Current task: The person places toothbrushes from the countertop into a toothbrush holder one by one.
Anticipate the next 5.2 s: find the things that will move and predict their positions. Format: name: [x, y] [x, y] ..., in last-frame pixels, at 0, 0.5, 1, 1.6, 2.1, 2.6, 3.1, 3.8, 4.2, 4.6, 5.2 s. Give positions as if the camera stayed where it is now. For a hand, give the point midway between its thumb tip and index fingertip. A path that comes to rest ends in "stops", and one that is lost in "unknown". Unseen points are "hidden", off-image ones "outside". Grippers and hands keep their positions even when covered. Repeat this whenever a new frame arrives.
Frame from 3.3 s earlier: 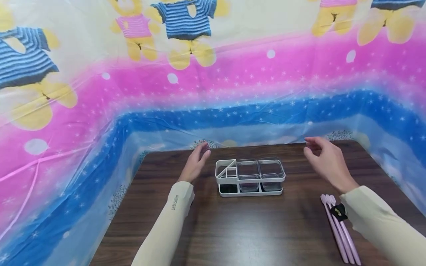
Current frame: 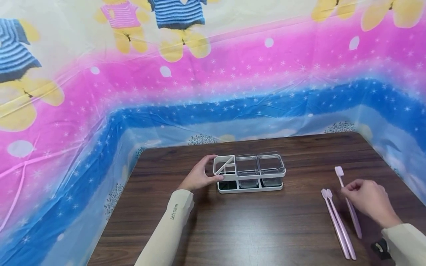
pink toothbrush: [349, 203] [313, 162] [257, 141] [229, 153] [225, 166] [224, 171] stops
right hand: [333, 188] [298, 149] [251, 137] [223, 150] [218, 162] [217, 167] [217, 172] [220, 171] [239, 166] [269, 164] [290, 172]

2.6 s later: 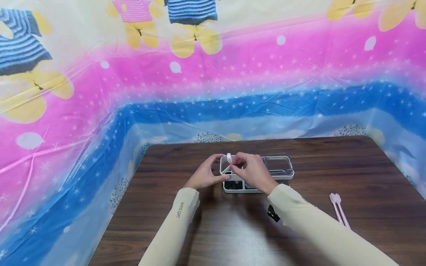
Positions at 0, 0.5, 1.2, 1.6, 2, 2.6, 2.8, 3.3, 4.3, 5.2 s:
pink toothbrush: [345, 220] [345, 220] [345, 220] [345, 220] [345, 220] [345, 220] [345, 220] [345, 220] [345, 220] [380, 231]
right hand: [226, 165] [226, 169] [229, 169] [249, 164] [280, 163] [300, 171] [306, 174] [321, 180] [336, 203] [333, 204]

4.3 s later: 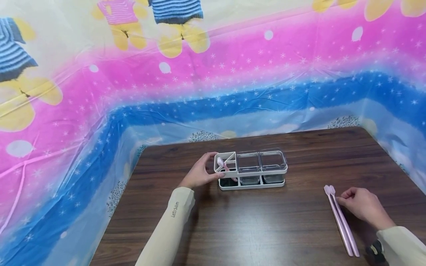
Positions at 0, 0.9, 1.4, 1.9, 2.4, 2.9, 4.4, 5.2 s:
pink toothbrush: [344, 221] [344, 221] [346, 221] [346, 221] [349, 211] [345, 205] [295, 154] [276, 150]
right hand: [330, 195] [326, 197] [326, 198] [326, 198] [327, 191] [325, 181] [285, 139] [267, 137]

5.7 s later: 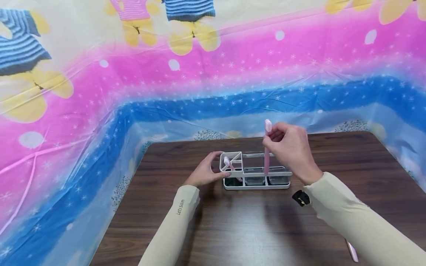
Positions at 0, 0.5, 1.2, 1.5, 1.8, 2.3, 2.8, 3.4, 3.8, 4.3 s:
pink toothbrush: [267, 149] [249, 150] [237, 155] [237, 158] [237, 161] [237, 165] [238, 170] [237, 172] stops
right hand: [260, 138] [244, 141] [231, 149] [230, 152] [229, 155] [229, 162] [228, 166] [230, 168] [234, 165] [258, 159]

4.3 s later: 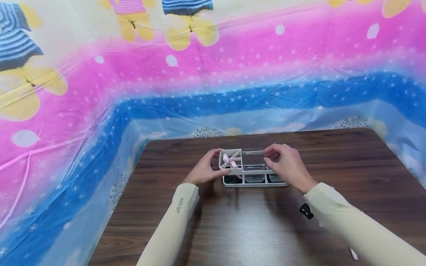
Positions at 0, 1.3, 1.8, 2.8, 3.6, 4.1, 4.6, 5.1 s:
pink toothbrush: [353, 253] [353, 253] [353, 253] [351, 224] [340, 207] [317, 180] [275, 157] [255, 141]
right hand: [258, 157] [321, 177] [323, 188] [326, 199] [314, 183] [295, 160] [262, 142] [246, 131]

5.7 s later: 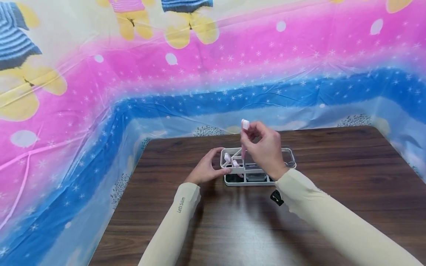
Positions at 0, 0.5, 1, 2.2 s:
pink toothbrush: [244, 141] [240, 147] [239, 156] [241, 165]
right hand: [237, 133] [233, 140] [230, 149] [233, 157]

